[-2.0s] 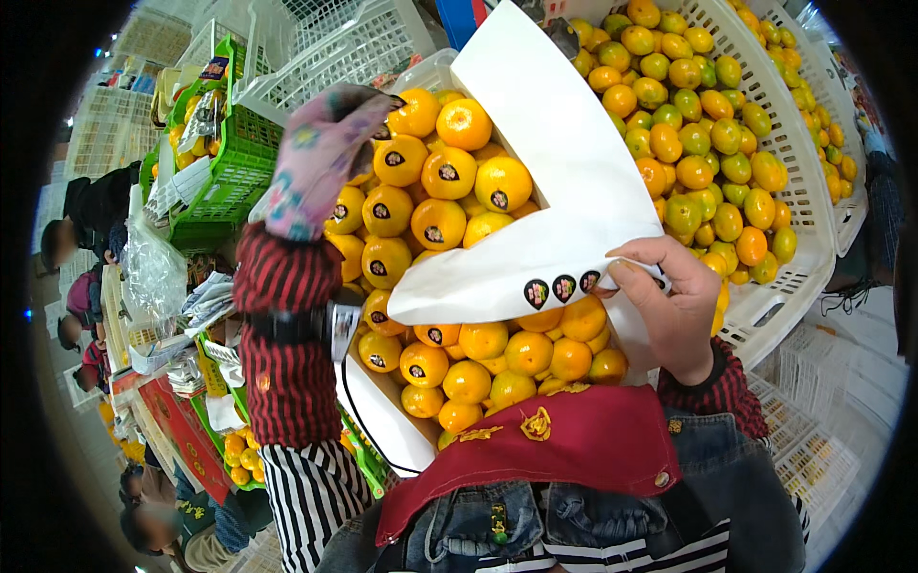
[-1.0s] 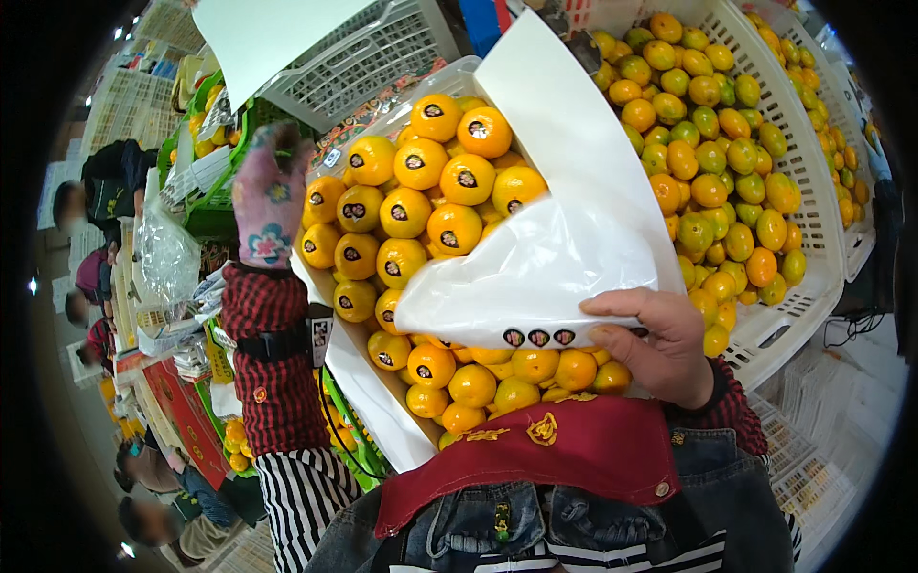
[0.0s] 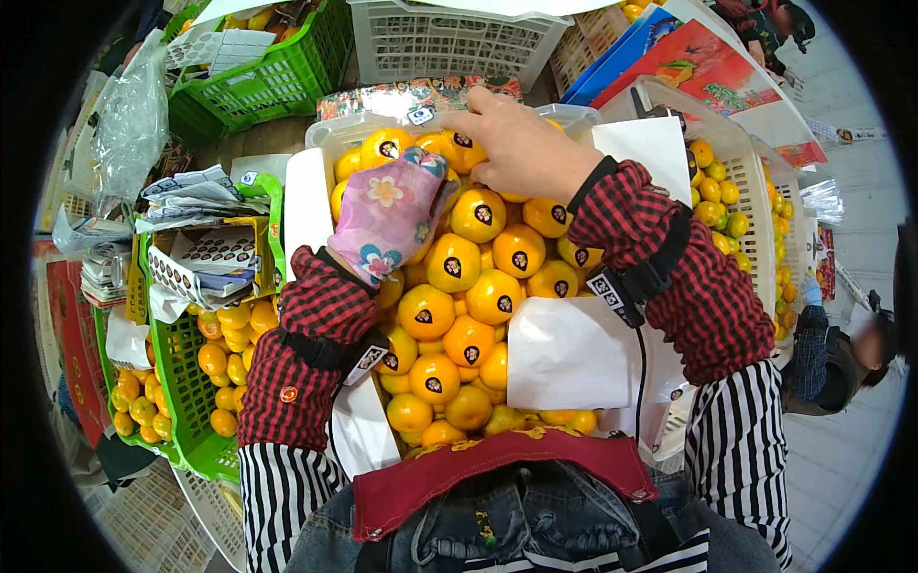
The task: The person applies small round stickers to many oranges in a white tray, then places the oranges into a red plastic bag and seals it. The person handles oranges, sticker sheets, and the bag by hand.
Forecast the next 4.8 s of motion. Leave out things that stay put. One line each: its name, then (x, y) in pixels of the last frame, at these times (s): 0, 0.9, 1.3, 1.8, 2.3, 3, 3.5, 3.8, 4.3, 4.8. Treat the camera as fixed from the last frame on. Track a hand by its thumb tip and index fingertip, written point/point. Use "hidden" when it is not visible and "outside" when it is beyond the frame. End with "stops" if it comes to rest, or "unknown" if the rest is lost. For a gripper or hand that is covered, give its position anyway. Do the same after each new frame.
white sticker sheet with a few black labels: (585, 354) (585, 354) (585, 354) (585, 354) (585, 354) (524, 441) (530, 498) (524, 481) (514, 501) (515, 493)
left hand: (441, 189)/(434, 173) (444, 179)/(434, 158) (456, 411)/(455, 393) (488, 483)/(483, 466) (453, 494)/(450, 476) (440, 497)/(426, 445) (472, 533)/(466, 516) (492, 534)/(469, 505) (453, 521)/(442, 508) (496, 525)/(505, 521)
right hand: (481, 159)/(453, 131) (500, 146)/(454, 88) (664, 368)/(693, 326) (673, 372)/(694, 341) (689, 409)/(696, 362) (596, 499)/(630, 459) (579, 519)/(570, 510) (576, 506)/(571, 487) (568, 503)/(561, 502) (542, 502)/(536, 500)

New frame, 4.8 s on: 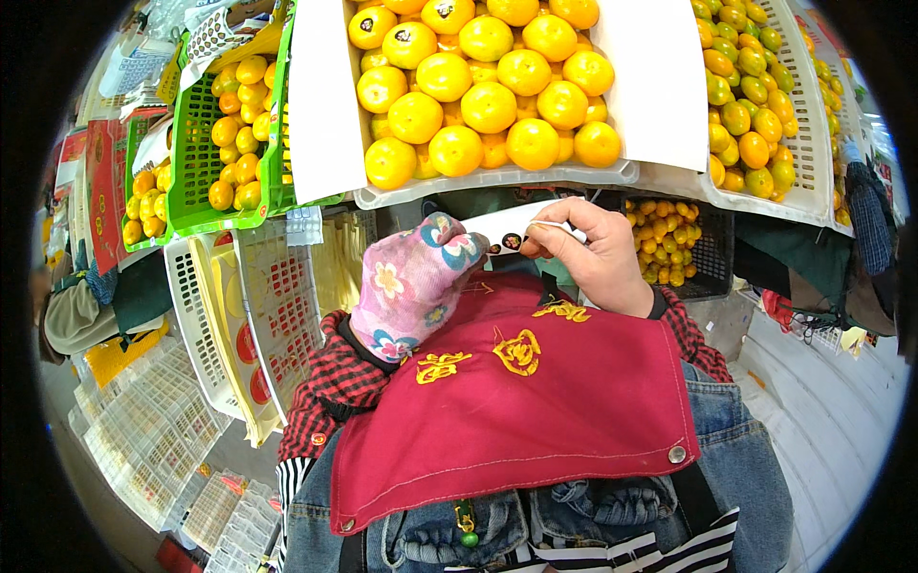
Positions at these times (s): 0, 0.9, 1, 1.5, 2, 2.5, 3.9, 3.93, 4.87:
white sticker sheet with a few black labels: (505, 228) (474, 239) (486, 235) (513, 223) (472, 208) (526, 206) (472, 205) (473, 205) (601, 243)
left hand: (469, 266)/(479, 250) (433, 165)/(423, 145) (451, 162)/(442, 134) (489, 229)/(497, 203) (422, 136)/(415, 132) (501, 194)/(516, 162) (432, 82)/(422, 51) (441, 83)/(433, 48) (564, 256)/(581, 247)
right hand: (538, 229)/(532, 233) (536, 217)/(531, 222) (534, 218)/(529, 221) (538, 200)/(509, 202) (539, 176)/(514, 182) (550, 159)/(510, 178) (548, 152)/(496, 175) (542, 155)/(494, 176) (600, 299)/(607, 218)

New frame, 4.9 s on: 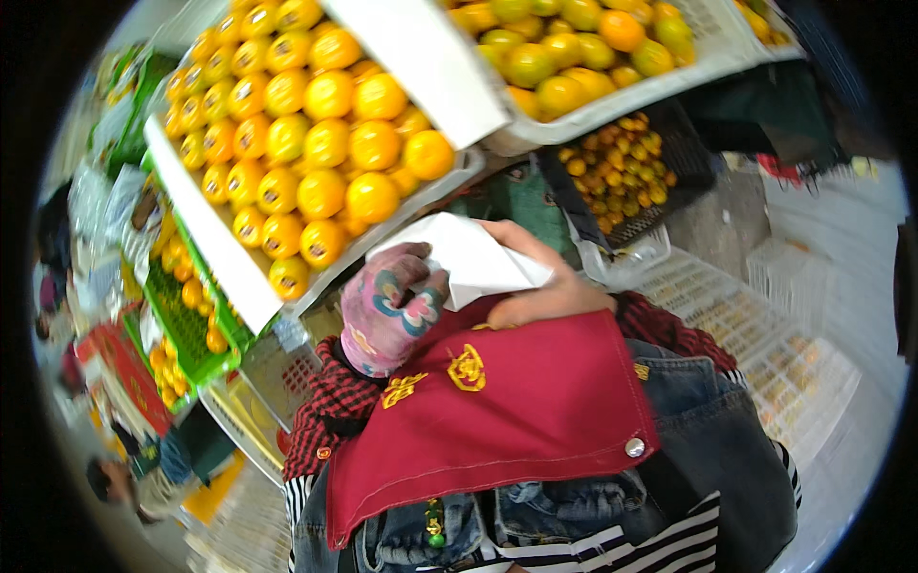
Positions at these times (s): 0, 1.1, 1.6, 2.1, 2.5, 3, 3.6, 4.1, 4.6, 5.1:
white sticker sheet with a few black labels: (466, 255) (631, 274) hidden hidden hidden hidden hidden hidden hidden hidden
sticker sheet with red labels: hidden hidden hidden hidden hidden (106, 229) (111, 215) (101, 160) (115, 159) (118, 154)
left hand: (439, 287)/(442, 274) (488, 269)/(505, 251) (388, 284)/(370, 276) (154, 279)/(137, 275) (149, 275)/(140, 262) (91, 252)/(89, 245) (98, 249)/(90, 240) (141, 233)/(146, 235) (168, 224)/(166, 212) (173, 219)/(174, 218)
right hand: (481, 315)/(460, 229) (640, 276)/(644, 279) (578, 238)/(574, 235) (505, 241)/(508, 229) (417, 226)/(420, 224) (308, 255)/(309, 243) (157, 243)/(151, 187) (127, 144)/(134, 144) (145, 147)/(146, 139) (148, 144)/(149, 132)

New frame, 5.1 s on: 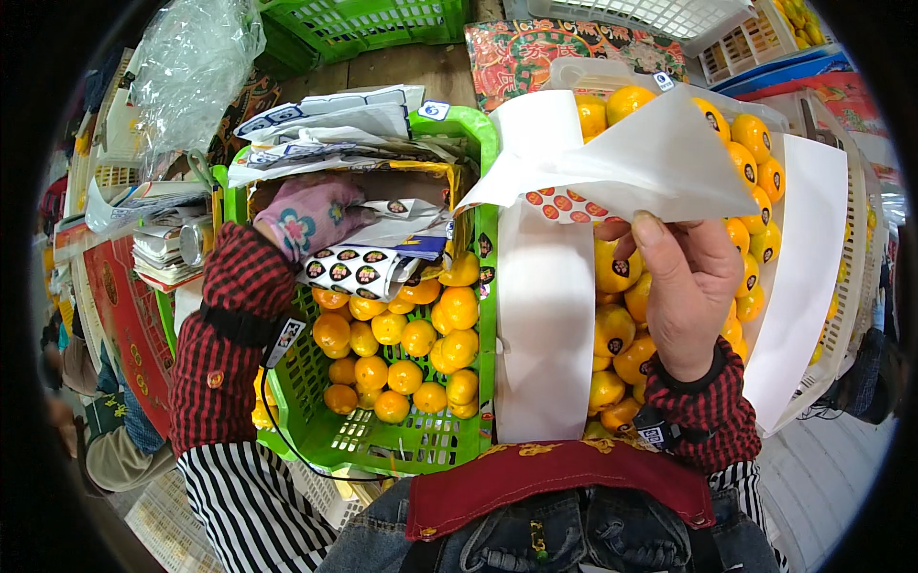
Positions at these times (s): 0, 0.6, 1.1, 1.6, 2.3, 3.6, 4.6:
sticker sheet with red labels: (614, 172) (500, 142) (324, 255) hidden hidden hidden hidden
white sticker sheet with rows of black labels: (390, 221) (160, 181) (308, 366) (573, 452) (698, 457) (708, 471) (705, 455)
left hand: (369, 219)/(350, 202) (105, 324)/(87, 295) (261, 387)/(232, 363) (531, 479)/(527, 486) (662, 478)/(658, 449) (672, 481)/(683, 479) (691, 442)/(706, 430)
right hand: (643, 228)/(638, 189) (524, 220)/(532, 181) (437, 434)/(407, 318) (624, 449)/(605, 405) (710, 463)/(721, 431) (717, 453)/(717, 450) (723, 445)/(723, 442)

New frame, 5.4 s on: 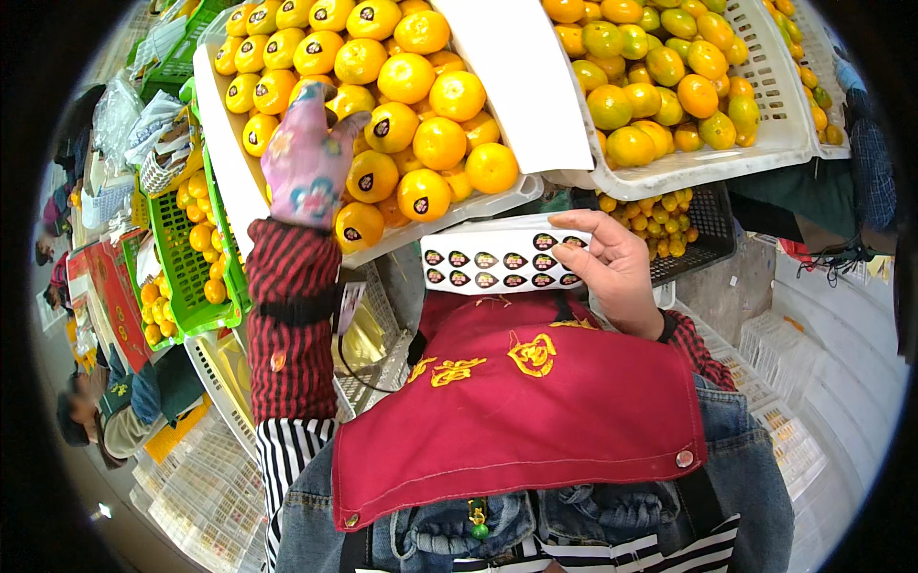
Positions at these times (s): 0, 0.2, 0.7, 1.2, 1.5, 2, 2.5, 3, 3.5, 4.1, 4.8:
white sticker sheet with rows of black labels: (502, 255) (511, 252) (509, 263) (525, 241) (487, 258) (511, 264) (517, 256) (508, 245) (514, 232) (463, 249) (461, 243)
left hand: (371, 117)/(336, 92) (477, 269)/(474, 214) (460, 272)/(460, 252) (503, 269)/(504, 245) (445, 172)/(438, 168) (520, 239)/(525, 200) (521, 222)/(520, 208) (488, 197)/(472, 186) (487, 261)/(493, 254) (334, 112)/(304, 98) (388, 113)/(383, 108)
right hand: (560, 249)/(552, 223) (559, 248)/(549, 220) (545, 257)/(535, 248) (539, 259)/(530, 242) (538, 258)/(530, 236) (541, 260)/(528, 214) (544, 260)/(530, 218) (557, 257)/(549, 197) (534, 247)/(513, 204) (533, 228)/(505, 214) (540, 202)/(508, 208)

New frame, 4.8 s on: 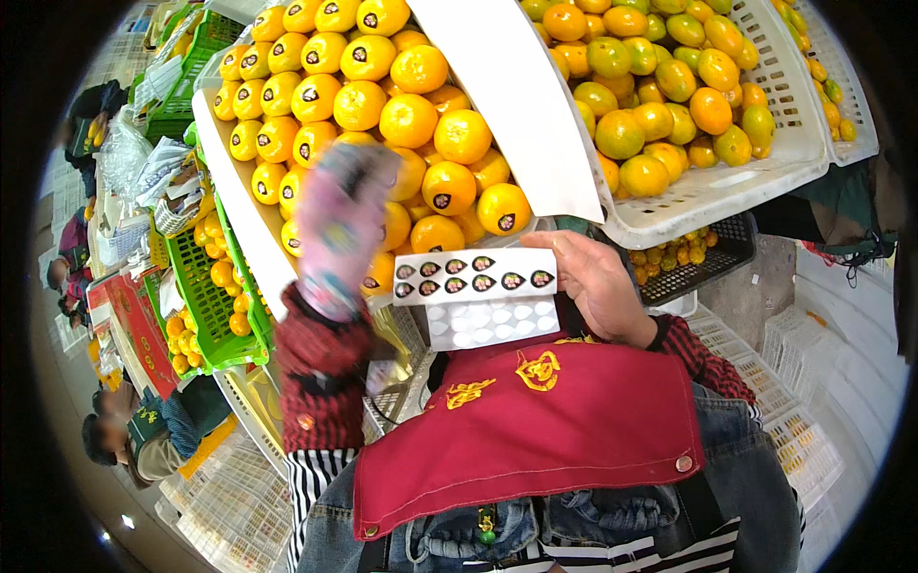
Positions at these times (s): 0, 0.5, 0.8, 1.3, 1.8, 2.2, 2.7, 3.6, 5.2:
white sticker sheet with rows of black labels: (478, 286) (477, 294) (478, 288) (487, 290) (480, 274) (478, 268) (487, 270) (482, 254) (102, 209)
left hand: (393, 164)/(388, 159) (302, 97)/(267, 102) (405, 320)/(356, 246) (433, 314)/(425, 301) (410, 294)/(409, 266) (367, 139)/(369, 152) (453, 158)/(448, 134) (438, 265)/(442, 251) (109, 253)/(105, 252)
right hand: (554, 242)/(523, 246) (542, 281)/(525, 250) (551, 262)/(536, 232) (552, 288)/(539, 266) (538, 260)/(529, 250) (531, 250)/(524, 243) (537, 268)/(530, 261) (523, 244)/(513, 234) (385, 273)/(356, 225)

